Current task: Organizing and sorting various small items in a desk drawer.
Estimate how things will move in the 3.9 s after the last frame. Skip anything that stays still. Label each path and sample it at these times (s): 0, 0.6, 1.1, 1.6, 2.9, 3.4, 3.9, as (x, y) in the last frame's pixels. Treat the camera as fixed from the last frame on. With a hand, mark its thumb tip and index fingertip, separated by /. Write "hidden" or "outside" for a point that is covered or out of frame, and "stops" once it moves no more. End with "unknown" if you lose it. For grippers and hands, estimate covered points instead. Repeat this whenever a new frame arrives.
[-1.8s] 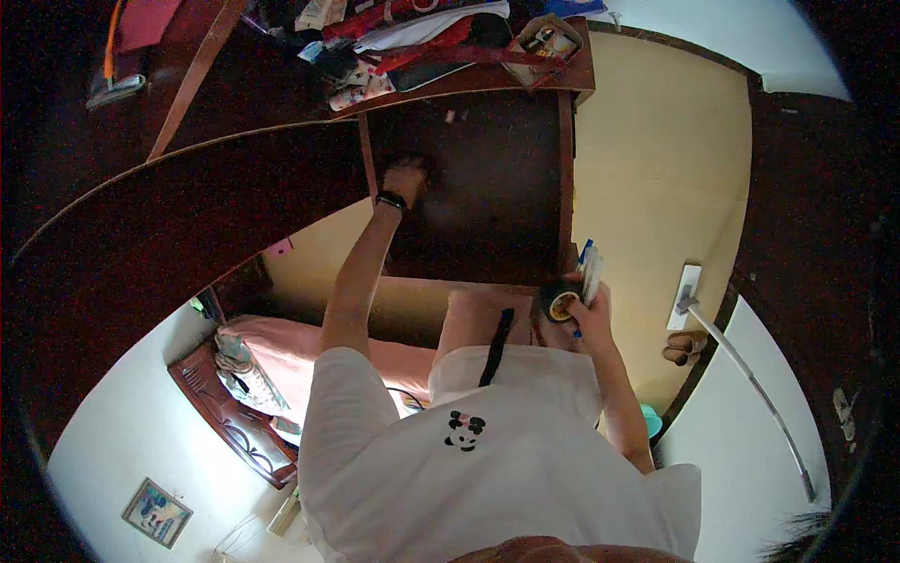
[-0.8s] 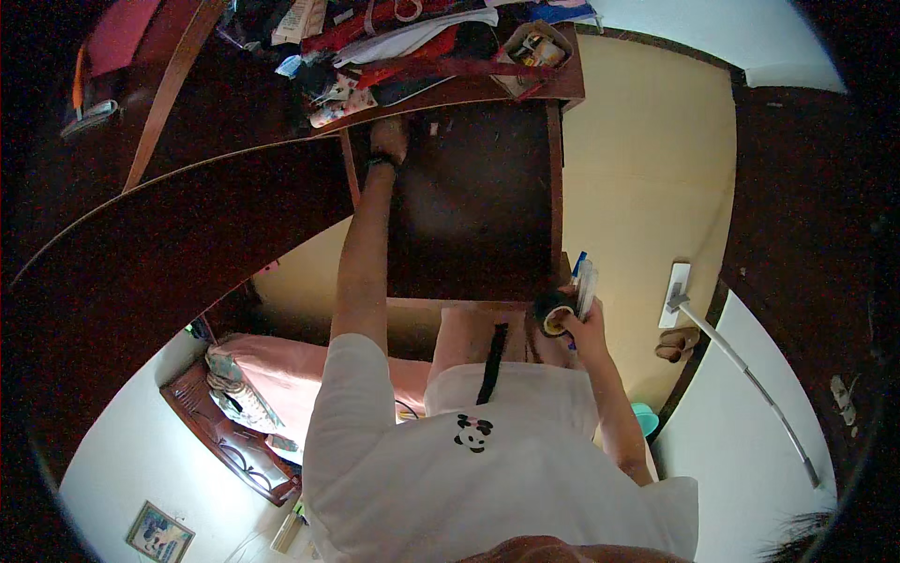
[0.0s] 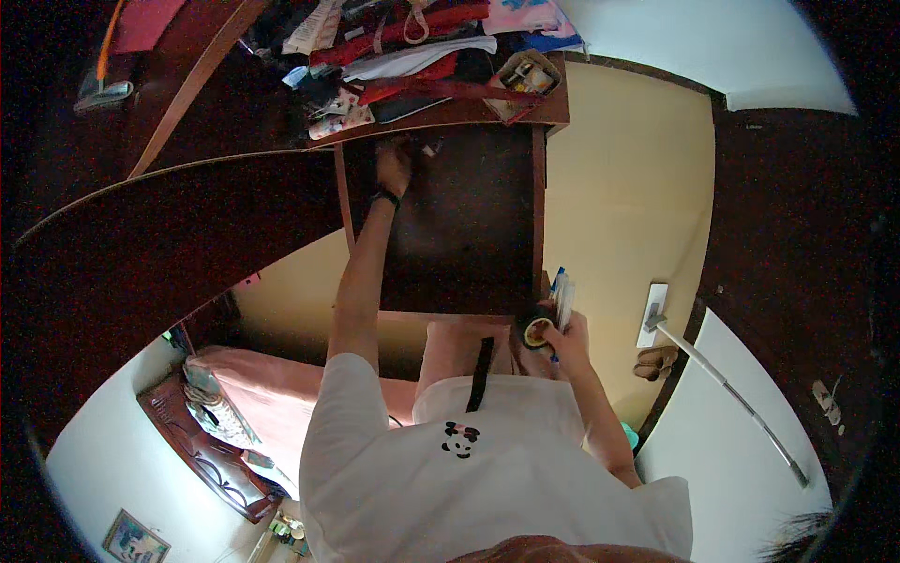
small whitish piece: (427, 151) (427, 151) (427, 151) (427, 151) hidden (424, 175) hidden
left hand: (406, 149)/(408, 140) (427, 132)/(414, 128) (401, 168)/(399, 161) (295, 91)/(294, 66) (440, 158)/(434, 154) (416, 177)/(418, 168) (359, 117)/(362, 107)

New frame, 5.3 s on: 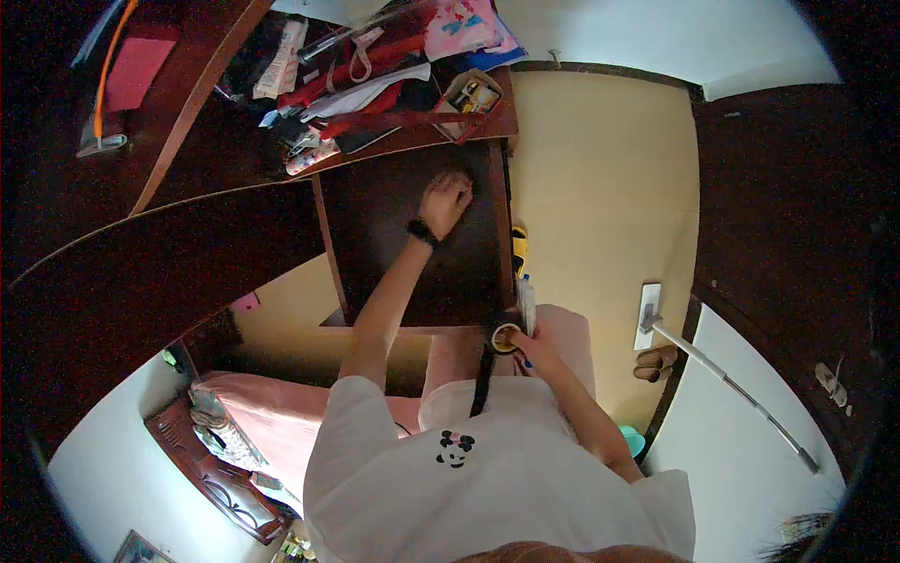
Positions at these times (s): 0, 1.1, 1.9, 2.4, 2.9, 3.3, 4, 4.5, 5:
black tape roll: (505, 335) (503, 336) (508, 338) (510, 326) (506, 309) (518, 299) (476, 317) (479, 328) (454, 263)
clear thermometer case: (527, 310) (528, 313) (535, 315) (532, 304) (525, 291) (542, 281) (507, 289) (532, 304) (644, 303)
slim blue-capped tube: hidden (523, 289) (528, 291) hidden hidden hidden hidden hidden (644, 294)
left hand: (463, 192)/(460, 188) (477, 221)/(483, 206) (441, 267)/(448, 256) (462, 223)/(464, 212) (448, 70)/(459, 53) (450, 230)/(462, 211) (444, 314)/(479, 296) (479, 351)/(467, 324) (450, 254)/(443, 241)
right hand: (507, 334)/(508, 315) (508, 338)/(508, 317) (512, 339)/(512, 319) (515, 327)/(514, 311) (512, 309)/(510, 304) (524, 298)/(523, 292) (488, 323)/(477, 288) (504, 325)/(505, 282) (621, 303)/(621, 297)

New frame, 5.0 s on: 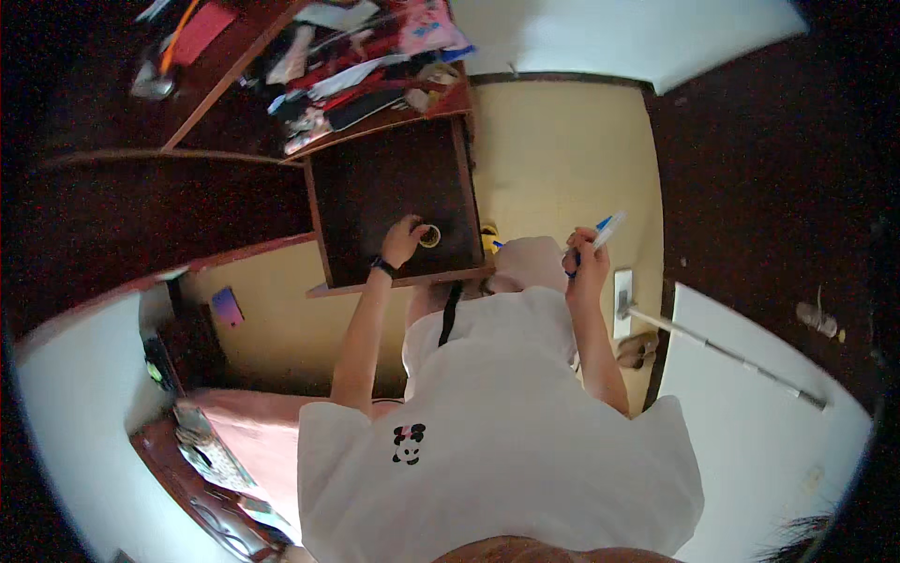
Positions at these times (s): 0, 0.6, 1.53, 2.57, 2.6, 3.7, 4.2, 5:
black tape roll: (427, 235) (446, 242) hidden hidden hidden hidden hidden hidden
clear thermometer case with blue cap: (540, 265) (540, 265) (540, 265) (622, 346) (625, 355) (307, 294) (258, 313) (231, 361)
clear thermometer case: (600, 238) (572, 373) (553, 411) (636, 381) (644, 383) (381, 274) (325, 286) (293, 341)
slim blue-capped tube: (599, 229) (569, 365) hidden (636, 368) (643, 371) (363, 273) (323, 295) (243, 332)
left hand: (424, 225)/(417, 217) (428, 227)/(430, 217) (519, 276)/(519, 270) (604, 349)/(611, 339) (605, 361)/(613, 349) (301, 301)/(294, 282) (249, 295)/(253, 249) (255, 338)/(244, 324)
right hand: (580, 241)/(579, 235) (554, 363)/(567, 357) (547, 407)/(546, 407) (621, 377)/(619, 374) (629, 378)/(628, 375) (395, 270)/(354, 291) (331, 316)/(333, 286) (301, 344)/(289, 323)

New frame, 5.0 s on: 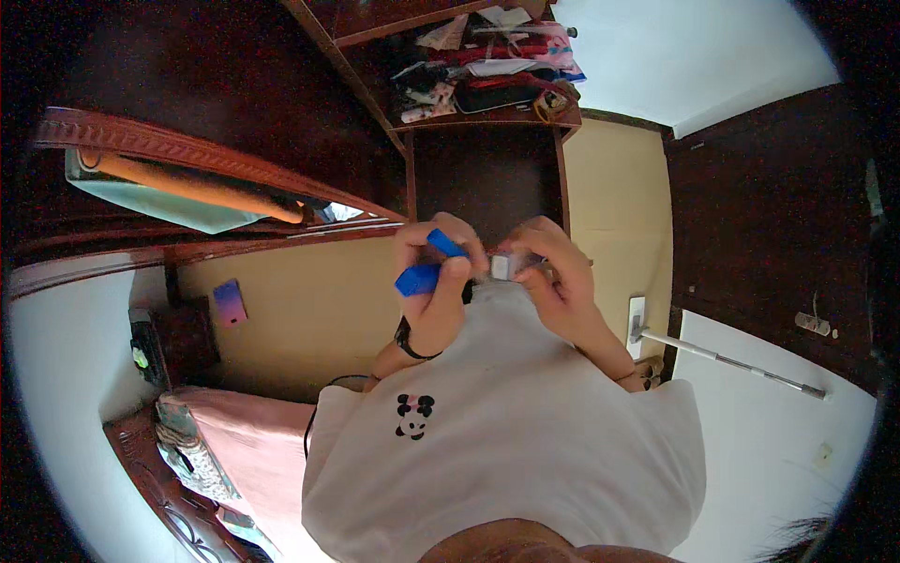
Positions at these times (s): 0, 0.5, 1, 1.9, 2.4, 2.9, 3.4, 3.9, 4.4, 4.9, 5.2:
clear thermometer case with blue cap: (418, 281) (408, 285) (417, 261) (482, 285) (450, 266) (470, 268) (461, 288) (469, 277) (417, 257) (414, 296) (416, 314)
clear thermometer case: (506, 266) (517, 280) (512, 236) (513, 276) (508, 263) (502, 250) (501, 285) (501, 279) (450, 267) (438, 280) (442, 285)
slim blue-capped tube: (449, 246) (440, 248) hidden hidden hidden (482, 277) (476, 298) (483, 287) (460, 294) (434, 302) (437, 321)
glass thermometer: hidden hidden (520, 233) (541, 255) (564, 230) (534, 230) (535, 248) (543, 248) (562, 239) (557, 255) (558, 270)
blue case cap: hidden hidden (584, 219) (575, 210) (600, 180) (619, 160) (593, 178) (592, 206) (651, 224) (645, 252) (638, 270)
left hand: (467, 254)/(457, 236) (449, 268)/(438, 239) (481, 262)/(476, 232) (526, 288)/(527, 276) (504, 268)/(508, 262) (522, 270)/(519, 270) (517, 292)/(509, 287) (522, 291)/(511, 288) (467, 257)/(479, 254) (476, 269)/(469, 262) (481, 277)/(466, 273)
right hand: (515, 270)/(510, 244) (517, 268)/(509, 243) (563, 245)/(569, 192) (602, 200)/(585, 194) (615, 167)/(590, 172) (630, 151)/(604, 151) (609, 166)/(584, 169) (574, 209)/(571, 205) (633, 204)/(630, 216) (635, 231)/(629, 239) (640, 243)/(630, 247)

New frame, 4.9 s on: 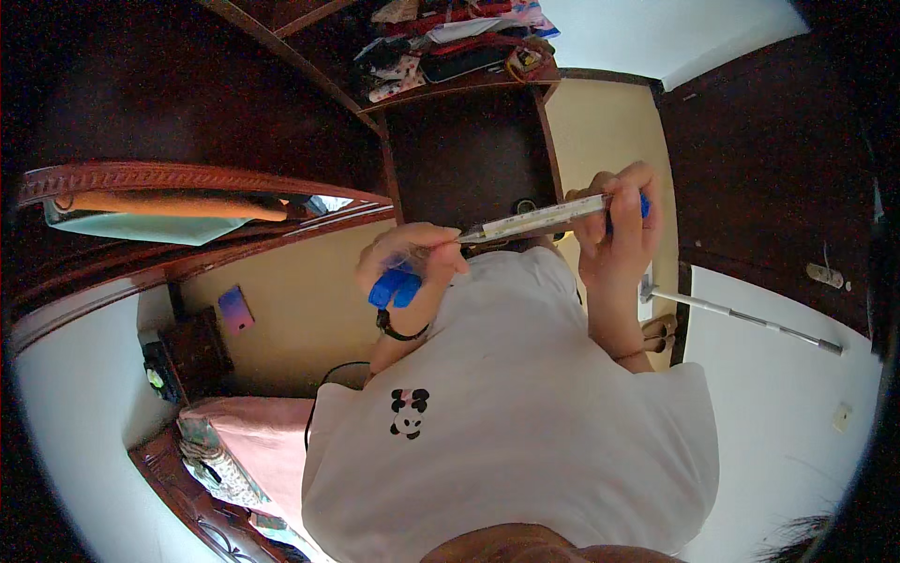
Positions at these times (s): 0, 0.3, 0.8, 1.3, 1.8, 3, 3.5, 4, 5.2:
clear thermometer case with blue cap: (390, 283) (391, 302) (388, 307) (386, 314) (382, 326) (386, 323) (430, 264) (465, 274) (469, 267)
clear thermometer case: (409, 263) (411, 268) (408, 270) (401, 279) (397, 290) (399, 289) (462, 246) (487, 269) (489, 271)
slim blue-capped tube: (408, 287) (411, 307) (409, 310) (408, 315) (404, 326) (405, 323) (441, 276) (471, 285) (478, 278)
glass thermometer: (534, 220) (536, 237) (546, 243) (540, 244) (536, 254) (530, 251) (589, 214) (535, 220) (504, 243)
blue case cap: (636, 207) (630, 228) (629, 236) (624, 239) (612, 245) (607, 248) (660, 211) (614, 182) (551, 181)
left hand: (450, 246)/(439, 240) (453, 255)/(435, 253) (467, 272)/(438, 259) (470, 273)/(442, 260) (464, 302)/(431, 280) (454, 279)/(433, 272) (478, 274)/(485, 245) (504, 295)/(520, 272) (515, 278)/(521, 262)
right hand: (621, 184)/(615, 193) (628, 197)/(617, 203) (656, 215)/(630, 212) (655, 211)/(632, 211) (638, 218)/(621, 219) (626, 218)/(614, 219) (680, 173)/(656, 165) (567, 179)/(566, 176) (571, 172)/(535, 143)

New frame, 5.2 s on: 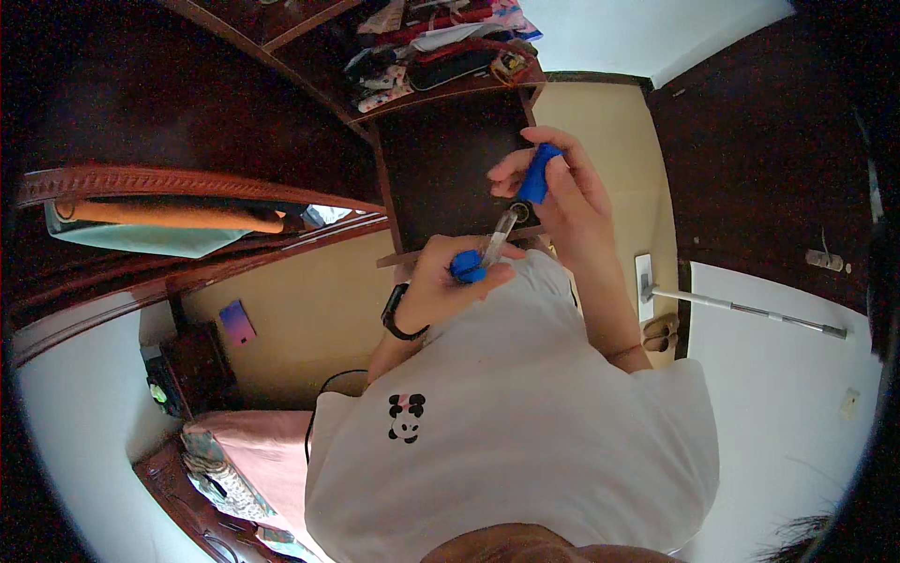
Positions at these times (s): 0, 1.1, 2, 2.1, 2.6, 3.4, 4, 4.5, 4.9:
clear thermometer case with blue cap: (464, 265) (436, 246) (471, 218) (474, 218) (488, 223) (483, 227) stops
clear thermometer case: (484, 267) (450, 251) (481, 225) (483, 222) (491, 225) (486, 229) stops
slim blue-capped tube: (474, 274) (460, 259) hidden hidden hidden hidden hidden hidden hidden
blue case cap: (539, 173) (439, 212) (488, 170) (490, 175) (497, 217) stops
left hand: (510, 273)/(516, 257) (499, 257)/(497, 239) (487, 211)/(501, 198) (492, 218)/(499, 208) (481, 237)/(479, 230) (500, 238)/(506, 235) (483, 223)/(491, 218) (444, 219)/(451, 219) (455, 238)/(452, 233)
right hand: (557, 163)/(521, 138) (487, 216)/(469, 185) (492, 197)/(488, 174) (492, 202)/(490, 177) (565, 218)/(558, 214) (571, 232)/(573, 221) (559, 230)/(553, 212) stops

